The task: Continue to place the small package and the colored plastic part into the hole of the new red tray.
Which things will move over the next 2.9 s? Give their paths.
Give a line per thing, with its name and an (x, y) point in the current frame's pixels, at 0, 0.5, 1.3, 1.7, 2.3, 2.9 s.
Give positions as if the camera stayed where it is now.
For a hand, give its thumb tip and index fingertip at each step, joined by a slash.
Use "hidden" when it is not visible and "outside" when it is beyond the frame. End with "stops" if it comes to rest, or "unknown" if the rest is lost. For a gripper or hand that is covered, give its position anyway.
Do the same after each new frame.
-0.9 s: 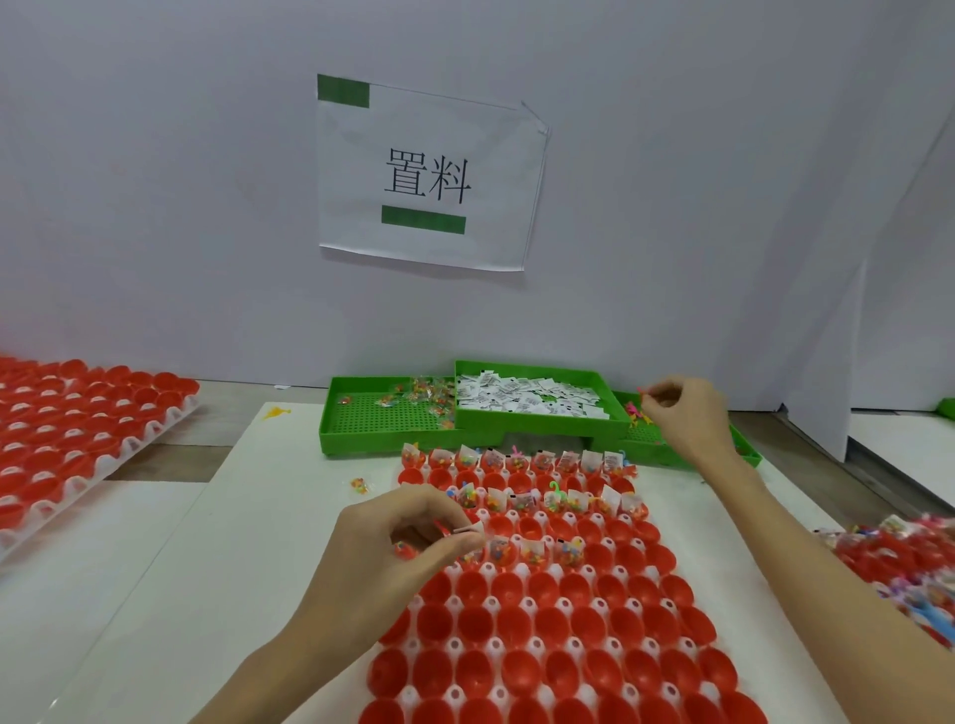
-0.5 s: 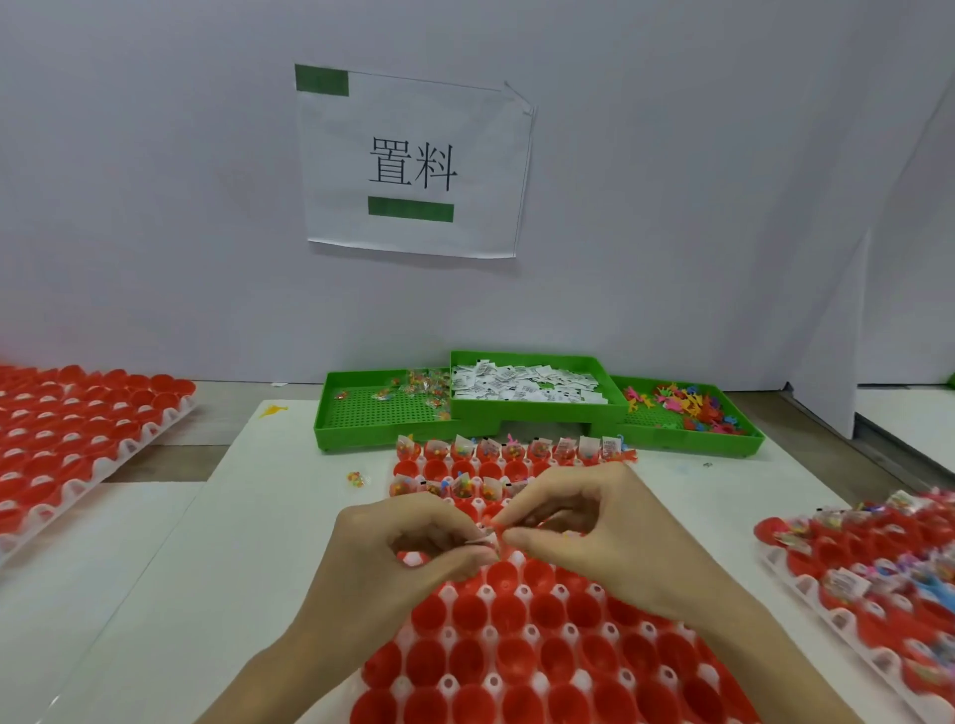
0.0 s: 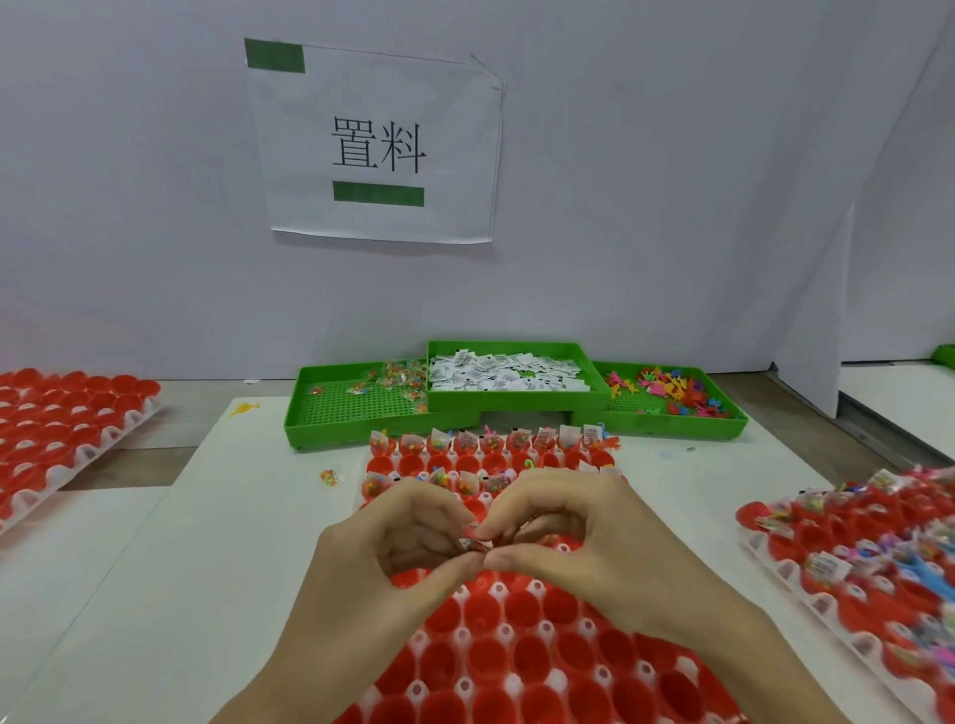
small clear package with white slip: (475, 545) (581, 482) (573, 532) (573, 530) (573, 530) (582, 529)
small red plastic part: (472, 533) hidden hidden hidden (574, 528) (584, 531)
left hand: (487, 559)/(467, 506) (572, 554)/(569, 524) (630, 662)/(594, 663) (636, 686)/(596, 664) (635, 665)/(620, 565) (601, 612)/(614, 554)
right hand: (491, 548)/(479, 526) (577, 487)/(570, 484) (568, 521)/(553, 528) (575, 528)/(577, 514) (583, 517)/(564, 515) (583, 481)/(568, 483)

